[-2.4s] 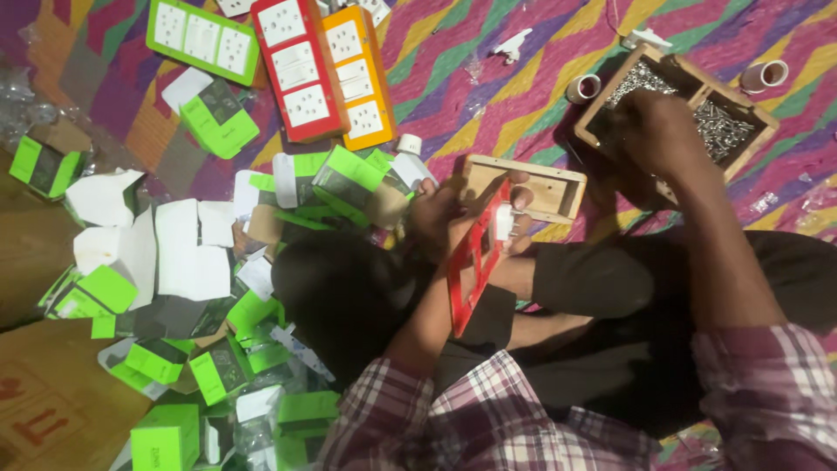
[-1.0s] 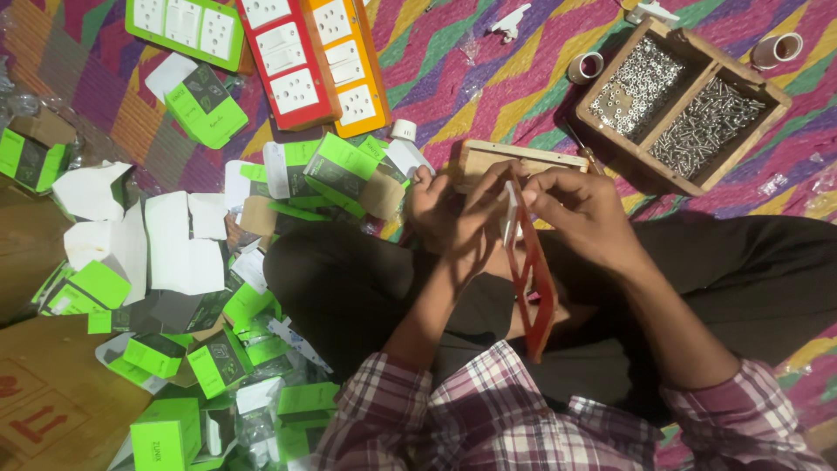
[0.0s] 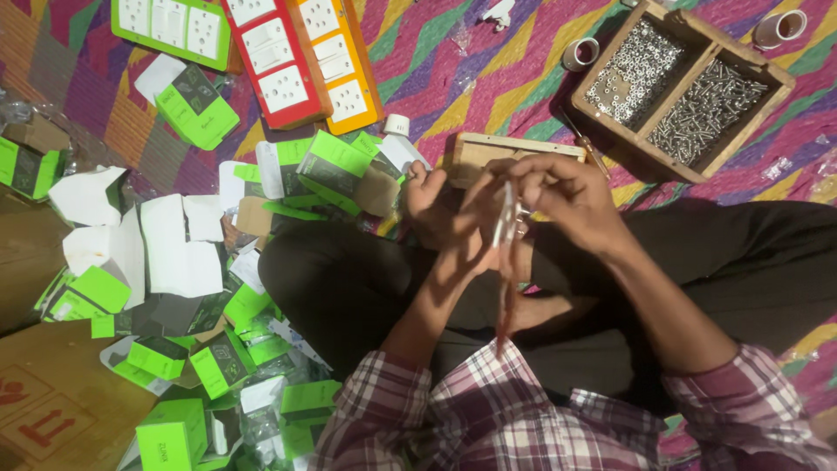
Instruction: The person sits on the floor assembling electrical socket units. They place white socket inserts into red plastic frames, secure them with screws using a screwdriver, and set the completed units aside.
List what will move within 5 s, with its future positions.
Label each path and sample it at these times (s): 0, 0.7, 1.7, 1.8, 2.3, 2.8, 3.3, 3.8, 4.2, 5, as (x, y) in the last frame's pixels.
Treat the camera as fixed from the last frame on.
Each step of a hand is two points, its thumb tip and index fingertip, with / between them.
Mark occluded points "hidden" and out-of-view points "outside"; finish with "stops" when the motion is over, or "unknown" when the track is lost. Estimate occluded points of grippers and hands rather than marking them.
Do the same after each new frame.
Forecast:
red plastic socket frame: (506, 268) (544, 248) (544, 129) (518, 134) (520, 139) (526, 142) (526, 141) (522, 142) (529, 145) (528, 137)
small metal screw: hidden hidden hidden hidden (687, 113) (573, 193) (564, 201) hidden hidden hidden
left hand: (510, 197)/(520, 168) (498, 203)/(490, 165) (529, 195)/(533, 174) (528, 192)/(528, 169) (546, 196)/(537, 170) (546, 205)/(534, 169) (547, 204)/(534, 167) (555, 202)/(512, 150) (528, 206)/(518, 139) (524, 196)/(519, 136)
right hand: (524, 193)/(516, 176) (514, 182)/(498, 171) (683, 127)/(688, 125) (696, 118)/(700, 122) (689, 109)/(694, 112) (581, 196)/(580, 190) (572, 198)/(575, 195) (560, 195)/(560, 172) (632, 76)/(626, 60) (574, 187)/(572, 183)

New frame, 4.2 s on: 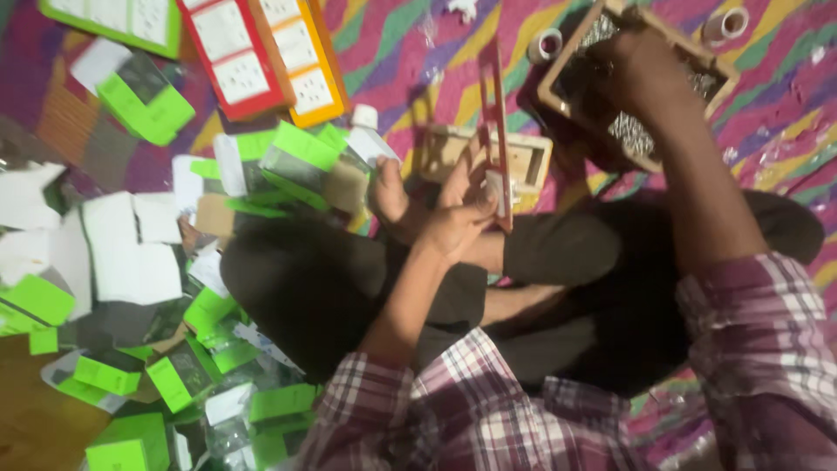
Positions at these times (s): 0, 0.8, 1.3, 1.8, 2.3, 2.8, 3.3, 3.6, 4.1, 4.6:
red plastic socket frame: (496, 137) (495, 129) (494, 130) (495, 134) (509, 143) (490, 134) (478, 134) (477, 132) (488, 150) (491, 151)
left hand: (496, 198)/(485, 132) (492, 188)/(486, 129) (495, 189)/(487, 131) (498, 200)/(487, 136) (504, 205)/(490, 137) (500, 207)/(484, 135) (490, 204)/(479, 146) (491, 200)/(479, 140) (521, 199)/(471, 134) (478, 194)/(455, 132)
right hand: (592, 71)/(586, 56) (540, 179)/(539, 175) (515, 194)/(518, 188) (514, 192)/(509, 176) (524, 178)/(519, 178) (512, 199)/(507, 179) (508, 194)/(500, 177) (501, 192)/(497, 177) (545, 168)/(541, 182) (640, 114)/(645, 109)

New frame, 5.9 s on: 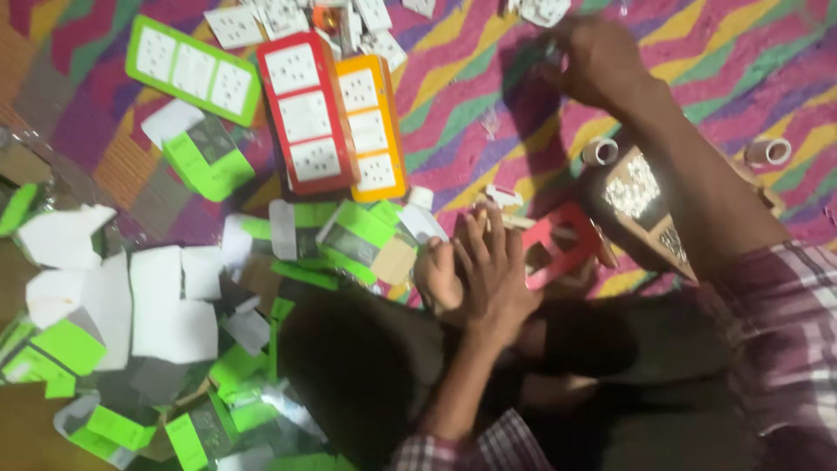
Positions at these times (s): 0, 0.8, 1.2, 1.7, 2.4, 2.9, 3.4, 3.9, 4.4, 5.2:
red plastic socket frame: (552, 249) (558, 243) (559, 245) (553, 243) (561, 227) (561, 240) (580, 224) (560, 224) (543, 225) (592, 247)
white switch insert: hidden hidden hidden hidden hidden hidden hidden (550, 102) (628, 142) (554, 264)
handful of white socket inserts: hidden outside outside (512, 77) (587, 33) (587, 33) (587, 33) (587, 33) (587, 33) hidden
left hand: (536, 277)/(512, 224) (505, 262)/(471, 226) (484, 251)/(455, 225) (527, 256)/(512, 223) (563, 265)/(520, 209) (534, 265)/(504, 223) (570, 259)/(539, 217) (556, 268)/(520, 212) (536, 267)/(509, 207) (549, 273)/(549, 241)
right hand: (533, 75)/(533, 48) outside outside (509, 94)/(506, 54) (600, 156)/(598, 129) outside (463, 17)/(461, 10) (546, 76)/(533, 81) (616, 157)/(632, 126) (548, 277)/(557, 254)

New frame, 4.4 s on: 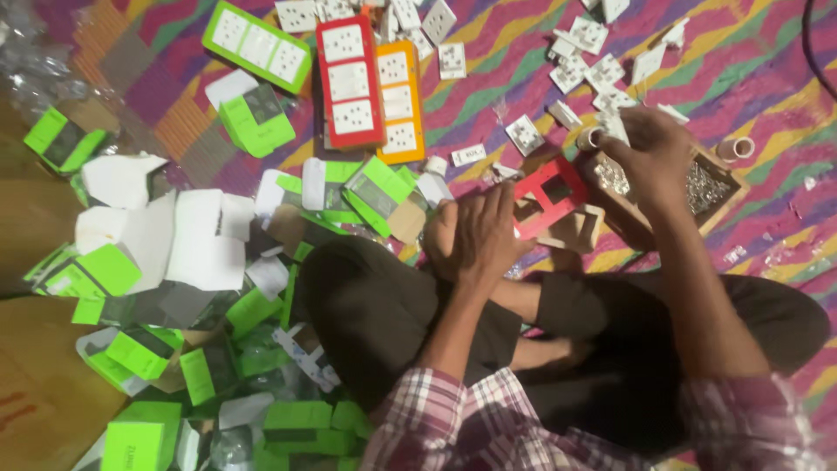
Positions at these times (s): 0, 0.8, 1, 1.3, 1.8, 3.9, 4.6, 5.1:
red plastic socket frame: (539, 200) (581, 215) (577, 214) (583, 218) (588, 225) (579, 265) (575, 282) (577, 273)
white switch insert: (612, 127) (548, 232) (563, 227) (562, 233) (560, 243) (563, 272) (571, 279) (565, 283)
left hand: (532, 242)/(510, 181) (543, 241)/(543, 206) (550, 254)/(538, 201) (545, 259)/(549, 210) (552, 264)/(557, 206) (558, 302)/(571, 260) (569, 304)/(578, 272) (567, 304)/(570, 274)
right hand: (602, 139)/(615, 114) (542, 244)/(550, 222) (554, 239)/(564, 226) (545, 241)/(550, 227) (555, 262)/(561, 224) (663, 222)/(669, 217) (580, 266)/(579, 254) (590, 279)/(575, 263)

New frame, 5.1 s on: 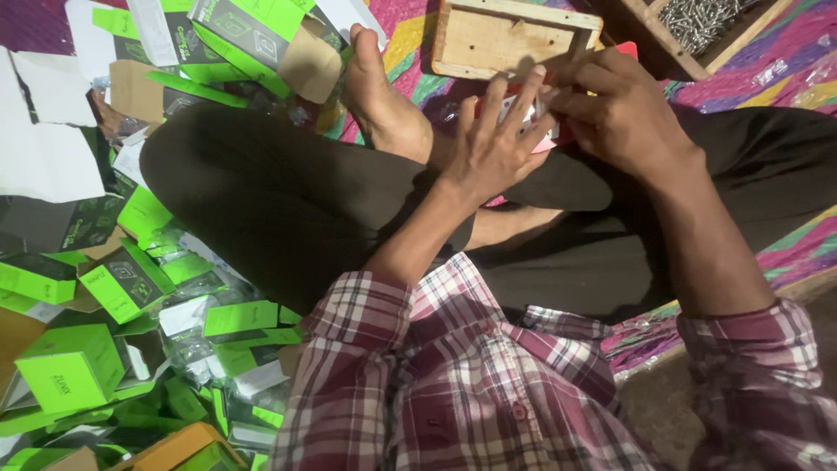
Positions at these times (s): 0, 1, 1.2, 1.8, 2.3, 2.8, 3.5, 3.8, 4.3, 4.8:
red plastic socket frame: (556, 111) (543, 38) (553, 55) (583, 97) (572, 102) (569, 108) (578, 106) (577, 103) (575, 107) (574, 109)
white switch insert: (540, 127) (509, 60) (525, 73) (554, 105) (552, 104) (553, 111) (560, 117) stops
left hand: (542, 153)/(546, 114) (520, 86)/(498, 27) (526, 110)/(521, 49) (544, 137)/(545, 84) (544, 135)/(540, 87) (544, 139)/(542, 89) (543, 125)/(548, 98) (543, 124)/(547, 100) (542, 124)/(547, 104) (541, 131)/(537, 112)

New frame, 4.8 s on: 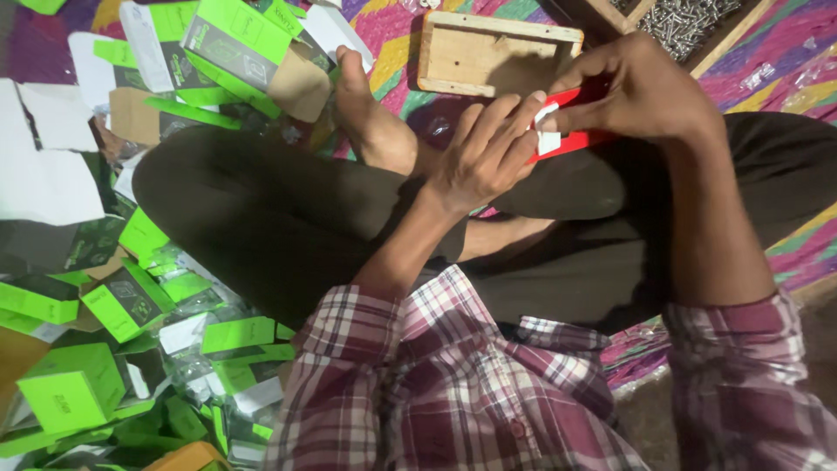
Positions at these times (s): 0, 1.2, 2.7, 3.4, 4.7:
red plastic socket frame: (562, 120) (532, 120) (561, 117) (569, 124) (564, 132)
white switch insert: (548, 130) (510, 139) (543, 122) (547, 131) (550, 134)
left hand: (531, 143)/(526, 125) (520, 156)/(514, 98) (539, 164)/(551, 126) (542, 169)/(552, 137) (543, 157)/(550, 138)
right hand: (553, 125)/(555, 101) (527, 114)/(515, 83) (703, 28)/(700, 12) (675, 12)/(680, 11) (558, 128)/(575, 103)

